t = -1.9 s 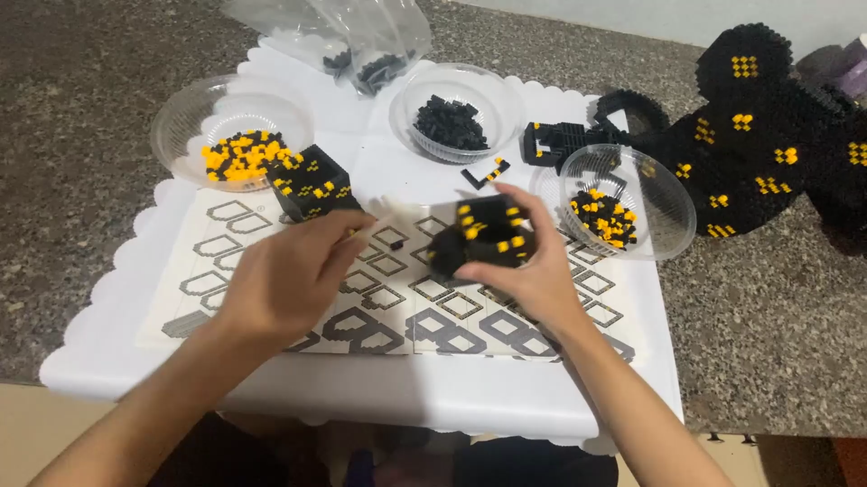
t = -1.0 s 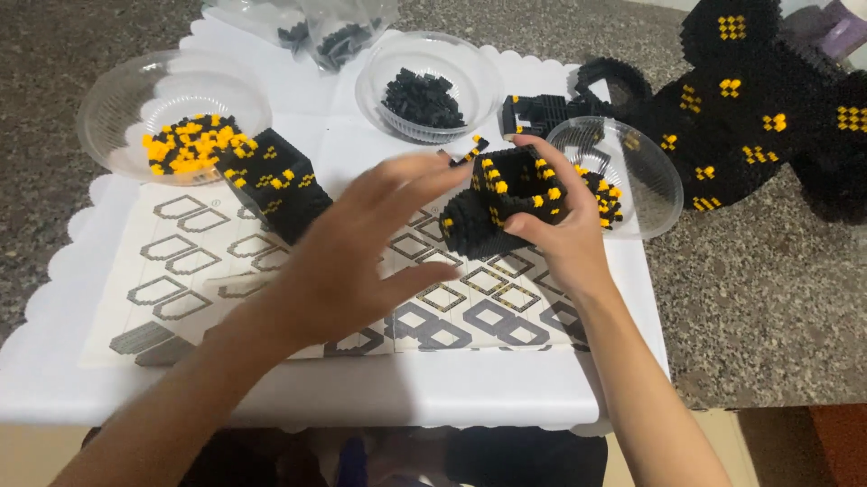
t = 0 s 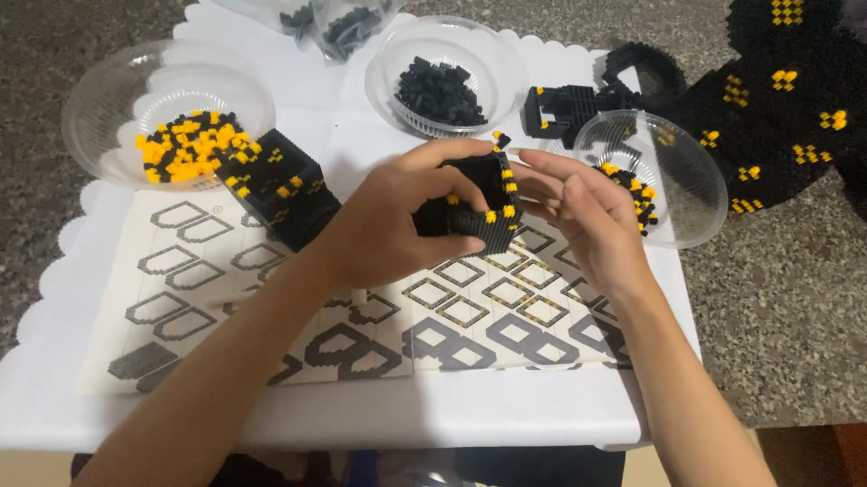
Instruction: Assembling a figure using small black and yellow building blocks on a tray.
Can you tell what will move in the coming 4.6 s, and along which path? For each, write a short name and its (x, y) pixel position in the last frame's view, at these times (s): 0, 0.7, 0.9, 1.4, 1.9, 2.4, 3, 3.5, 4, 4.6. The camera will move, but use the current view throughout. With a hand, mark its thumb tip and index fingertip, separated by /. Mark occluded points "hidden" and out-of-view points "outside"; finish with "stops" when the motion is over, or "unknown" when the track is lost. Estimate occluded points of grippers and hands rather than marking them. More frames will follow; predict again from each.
black and yellow hollow block assembly: (470, 203) (469, 205) (468, 209) (473, 231) (471, 230) (475, 232) (473, 225) stops
left hand: (479, 244)/(479, 214) (473, 243)/(475, 219) (471, 247)/(471, 224) (465, 272)/(461, 245) (463, 270)/(488, 224) (489, 254)/(494, 225) (493, 249)/(487, 247) (489, 242)/(487, 252) (494, 261)/(492, 249) (494, 250)/(490, 255)
right hand: (568, 180)/(524, 158) (575, 176)/(525, 157) (558, 183)/(523, 158) (519, 200)/(493, 179) (527, 183)/(487, 179) (518, 223)/(485, 187) (498, 237)/(469, 205) (502, 231)/(471, 199) (509, 246)/(474, 193) (508, 249)/(467, 198)

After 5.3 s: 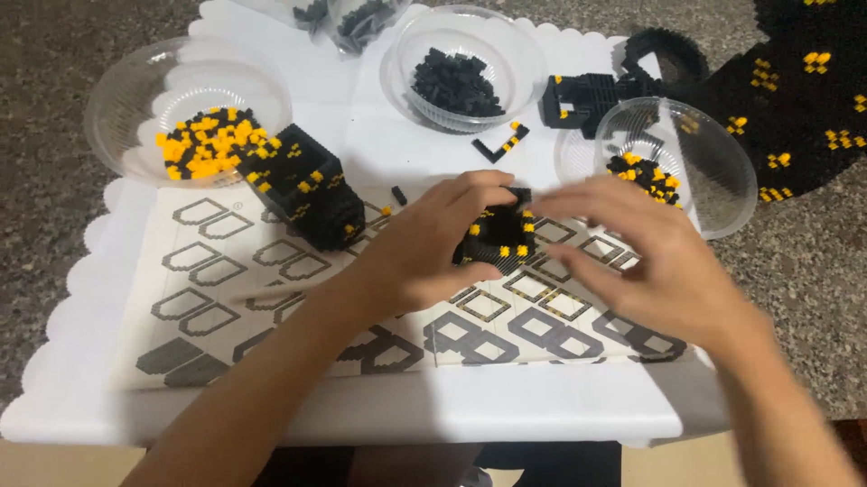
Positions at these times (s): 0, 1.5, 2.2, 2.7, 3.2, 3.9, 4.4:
black and yellow hollow block assembly: (497, 231) (503, 224) (502, 238) (462, 268) (465, 244) (467, 207) (472, 209)
left hand: (499, 275)/(513, 206) (514, 265)/(518, 195) (521, 283)/(514, 190) (502, 294)/(502, 174) (466, 161)/(434, 105) (488, 250)/(457, 116) (499, 260)/(467, 124)
right hand: (551, 252)/(531, 212) (522, 288)/(548, 184) (530, 274)/(532, 213) (536, 290)/(514, 243) (530, 265)/(522, 232) (512, 261)/(512, 238) (511, 271)/(500, 258)

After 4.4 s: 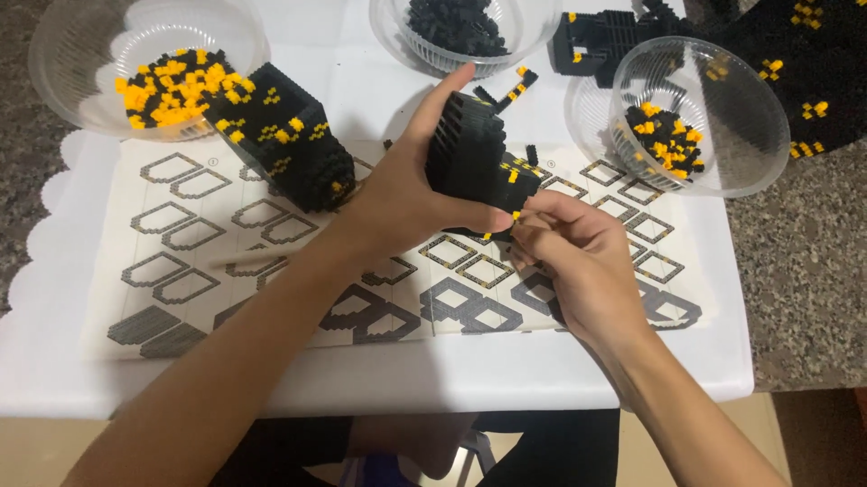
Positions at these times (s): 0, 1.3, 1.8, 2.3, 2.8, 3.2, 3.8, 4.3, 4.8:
black and yellow hollow block assembly: (478, 165) (480, 167) (479, 157) (512, 233) (541, 215) (531, 222) (524, 217) (518, 221) (518, 221)
tiny yellow brick: hidden hidden hidden (549, 230) (544, 255) (498, 238) (440, 216) (399, 201) hidden
left hand: (509, 221)/(473, 64) (508, 219)/(470, 68) (511, 188)/(472, 117) (553, 224)/(564, 193) (549, 252)/(557, 255) (549, 234)/(558, 230) (361, 235)/(374, 219) (396, 205)/(417, 188) (422, 224)/(434, 220)
right hand: (520, 235)/(509, 221) (528, 229)/(521, 229) (514, 237)/(532, 172) (542, 256)/(541, 230) (543, 274)/(566, 241) (537, 277)/(568, 216) (571, 254)/(569, 233) (655, 71)/(533, 105) (569, 216)/(532, 133)

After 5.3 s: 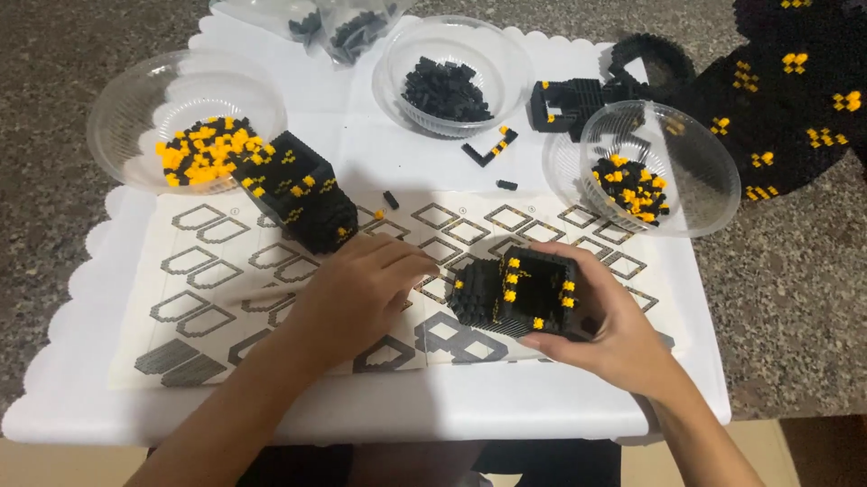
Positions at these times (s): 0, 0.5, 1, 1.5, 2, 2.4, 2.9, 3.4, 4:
black and yellow hollow block assembly: (519, 292) (507, 293) (509, 291) (507, 292) (501, 293) (512, 292) (534, 288) (541, 289) (544, 276)
tiny yellow brick: hidden hidden (415, 264) (417, 264) (413, 267) (489, 287) (539, 325) hidden hidden
left hand: (394, 281)/(434, 270) (402, 274)/(429, 269) (394, 265)/(421, 260) (396, 263)/(417, 263) (395, 272)/(421, 262) (486, 291)/(489, 274) (532, 318)/(534, 317) (522, 316)/(511, 346) (547, 332)/(549, 336)
right hand: (526, 340)/(534, 251) (556, 328)/(528, 264) (563, 295)/(539, 235) (575, 284)/(538, 229) (559, 289)/(533, 229) (557, 316)/(537, 226) (521, 347)/(538, 230) (524, 338)/(536, 233) (590, 326)/(573, 242)

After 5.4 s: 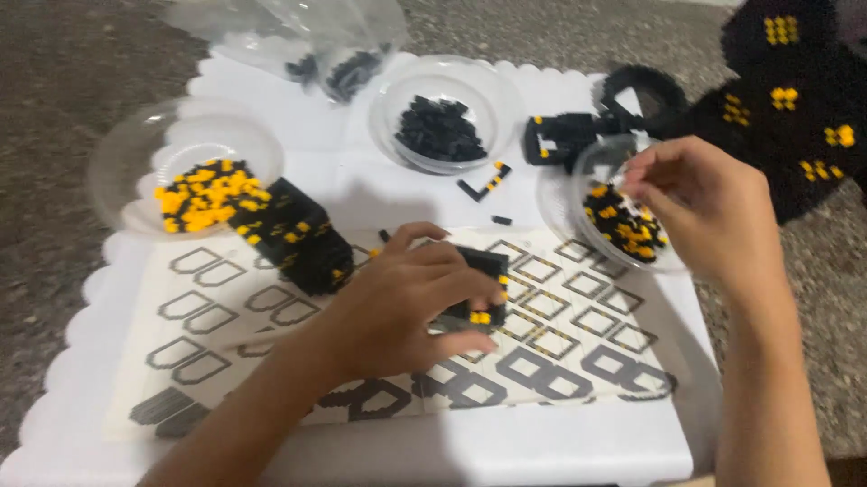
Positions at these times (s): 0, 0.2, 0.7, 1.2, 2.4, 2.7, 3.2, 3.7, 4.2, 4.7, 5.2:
black and yellow hollow block assembly: (470, 288) (460, 293) (452, 312) (464, 281) (471, 261) (472, 259) (469, 257) (468, 257) (477, 267) (476, 260) (474, 258)
left hand: (494, 344)/(491, 305) (499, 313)/(486, 259) (482, 299)/(478, 280) (483, 329)/(474, 322) (480, 313)/(486, 317) (483, 311)/(484, 310) (478, 308)/(482, 311) (465, 299)/(474, 313) (461, 286)/(471, 295) (463, 293)/(473, 296) (468, 295)/(464, 304)
right hand: (632, 186)/(635, 176) (511, 276)/(520, 222) (513, 273)/(508, 216) (473, 337)/(463, 244) (493, 311)/(481, 217) (485, 310)/(478, 217) (489, 309)/(477, 214) (498, 309)/(476, 220) (477, 315)/(486, 224) (480, 311)/(493, 223) (482, 312)/(498, 223)

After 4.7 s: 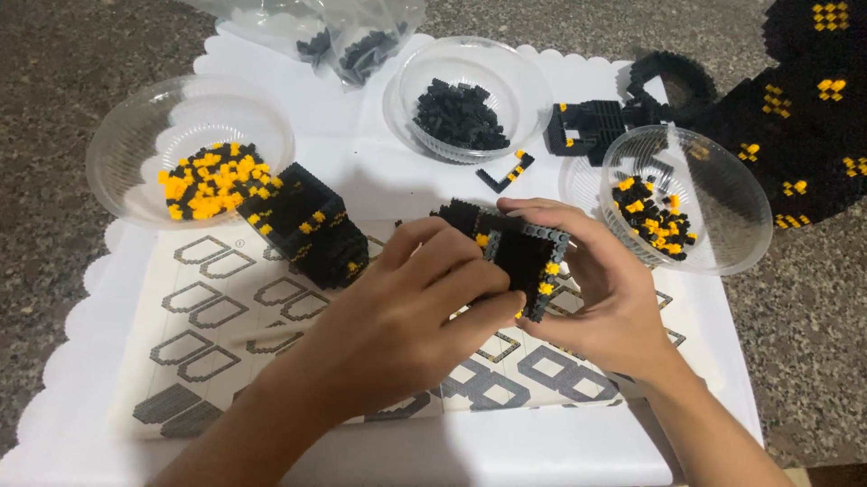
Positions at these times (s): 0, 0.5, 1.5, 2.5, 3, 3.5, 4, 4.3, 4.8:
black and yellow hollow block assembly: (512, 257) (511, 255) (512, 249) (516, 252) (511, 257) (502, 259) (499, 258) (497, 260) (493, 270)
left hand: (499, 294)/(510, 297) (507, 296)/(501, 306) (532, 304)/(541, 310) (531, 307)/(524, 317) (526, 308)/(519, 319) (514, 304)/(507, 320) (516, 303)/(503, 323) (510, 299)/(495, 328) (514, 313)/(516, 310)
right hand: (510, 311)/(528, 217) (513, 312)/(534, 217) (512, 298)/(538, 207) (510, 303)/(536, 204) (506, 300)/(527, 207) (505, 303)/(528, 212) (507, 305)/(528, 213) (512, 302)/(522, 213) (499, 316)/(506, 232)

